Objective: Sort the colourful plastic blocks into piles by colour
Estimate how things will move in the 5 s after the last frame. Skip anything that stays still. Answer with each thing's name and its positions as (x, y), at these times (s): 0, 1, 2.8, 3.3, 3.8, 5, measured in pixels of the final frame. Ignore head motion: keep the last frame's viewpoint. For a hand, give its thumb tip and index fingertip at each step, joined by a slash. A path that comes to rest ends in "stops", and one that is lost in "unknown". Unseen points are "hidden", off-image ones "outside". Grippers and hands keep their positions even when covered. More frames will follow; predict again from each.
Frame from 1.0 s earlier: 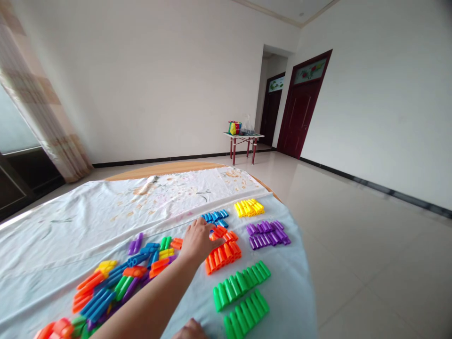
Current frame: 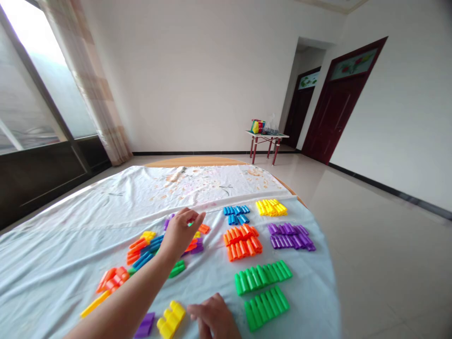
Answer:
purple plastic block: (145, 325) (134, 335) (294, 240) (284, 229) (279, 232) hidden
left hand: (203, 216)/(198, 226) outside/(151, 310) unknown
right hand: (199, 319)/(188, 313) (197, 329)/(180, 322) (289, 240)/(291, 235) (282, 227)/(283, 228) (268, 232)/(268, 225) (207, 301)/(193, 295)

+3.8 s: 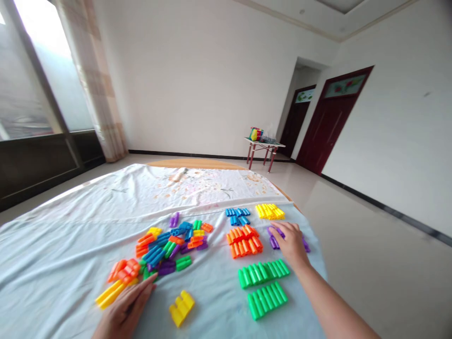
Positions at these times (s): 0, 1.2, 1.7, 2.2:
left hand: (152, 296)/(157, 279) (111, 309)/(109, 292) unknown
right hand: (270, 231)/(269, 226) (214, 291)/(202, 285) stops

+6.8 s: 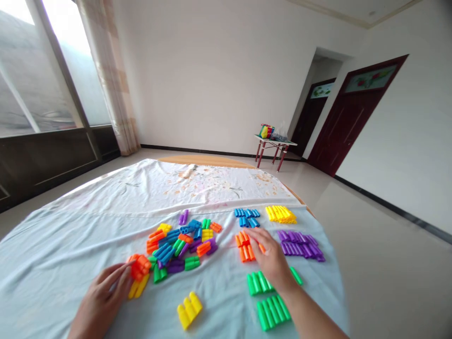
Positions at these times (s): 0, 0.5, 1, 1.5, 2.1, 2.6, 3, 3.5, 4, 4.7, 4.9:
orange plastic block: (141, 267) (141, 267) (141, 267) (141, 267) (142, 269) (155, 300) (151, 312) (160, 296) (218, 282) (222, 278) (247, 248)
right hand: (253, 241)/(244, 229) (201, 325)/(185, 302) (201, 317)/(189, 301) (202, 320)/(188, 308) (203, 318)/(189, 305) (202, 318)/(189, 305) (179, 326)/(175, 300) (158, 312)/(162, 290) (212, 296)/(217, 273) (228, 285)/(216, 263) (252, 260)/(242, 238)

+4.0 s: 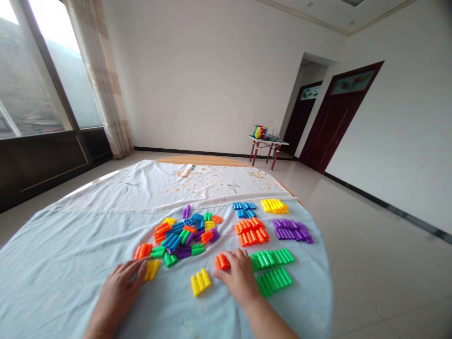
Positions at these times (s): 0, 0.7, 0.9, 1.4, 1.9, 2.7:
orange plastic block: (222, 262) (226, 257) (246, 232) (258, 229) (261, 232) hidden
right hand: (218, 274)/(221, 255) (231, 263)/(220, 245) (251, 241)/(242, 224) (265, 238)/(254, 222) (265, 239)/(259, 227) (210, 292)/(200, 274)

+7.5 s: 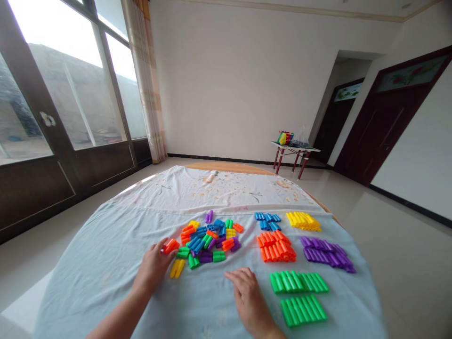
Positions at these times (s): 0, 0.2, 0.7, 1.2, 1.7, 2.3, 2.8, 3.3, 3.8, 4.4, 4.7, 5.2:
orange plastic block: (170, 247) (171, 245) (208, 279) (205, 279) (211, 286) (217, 281) (253, 238) (255, 239) stops
orange plastic block: (228, 245) (228, 245) (228, 245) (228, 245) (228, 245) (228, 245) (228, 245) (228, 245) (228, 243) (224, 262) (226, 273) (225, 269)
purple plastic block: (236, 245) (236, 245) (236, 245) (236, 245) (236, 245) (236, 245) (236, 245) (236, 245) (235, 250) (234, 257) (233, 261) (234, 267)
left hand: (175, 248)/(169, 239) (173, 249)/(171, 237) (204, 287)/(212, 270) (168, 257)/(171, 249) (172, 257)/(173, 251) stops
right hand: (237, 285)/(222, 274) (238, 284)/(223, 272) (238, 286)/(223, 274) (217, 291)/(210, 270) (197, 305)/(210, 278) (219, 290)/(212, 263) (256, 244)/(248, 228) (260, 244)/(250, 232) (235, 247)/(226, 232) (230, 268)/(223, 262) (235, 279)/(225, 279) (240, 278)/(230, 257)

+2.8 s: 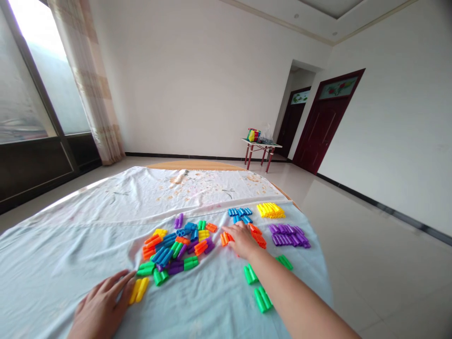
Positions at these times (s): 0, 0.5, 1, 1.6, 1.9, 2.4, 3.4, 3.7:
orange plastic block: (201, 248) (201, 248) (201, 248) (197, 271) (199, 283) (198, 279) (179, 288) (176, 281)
purple plastic block: (209, 246) (209, 246) (208, 253) (207, 262) (207, 268) (209, 272) (200, 275) (201, 273)
left hand: (131, 284)/(135, 275) (133, 284)/(136, 276) (133, 284)/(136, 276) (132, 284)/(136, 276) (132, 284)/(137, 275) (130, 285)/(135, 274) (172, 295)/(175, 282) (171, 295)/(176, 273)
right hand: (230, 243)/(222, 229) (234, 242)/(224, 232) (208, 251)/(198, 237) (204, 276)/(196, 272) (210, 287)/(199, 290) (215, 283)/(203, 264) (215, 288)/(199, 268) (217, 286)/(201, 263)

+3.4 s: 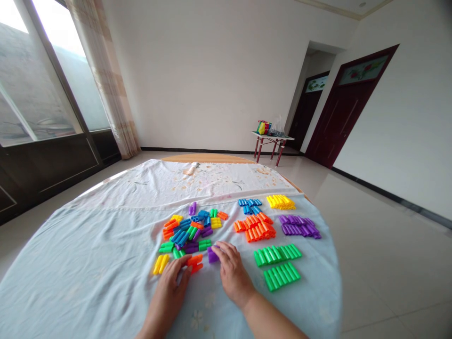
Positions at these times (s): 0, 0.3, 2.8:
purple plastic block: (213, 254) (214, 253) (296, 221)
right hand: (226, 267)/(212, 248) (228, 265)/(214, 244) (294, 227)/(292, 216)

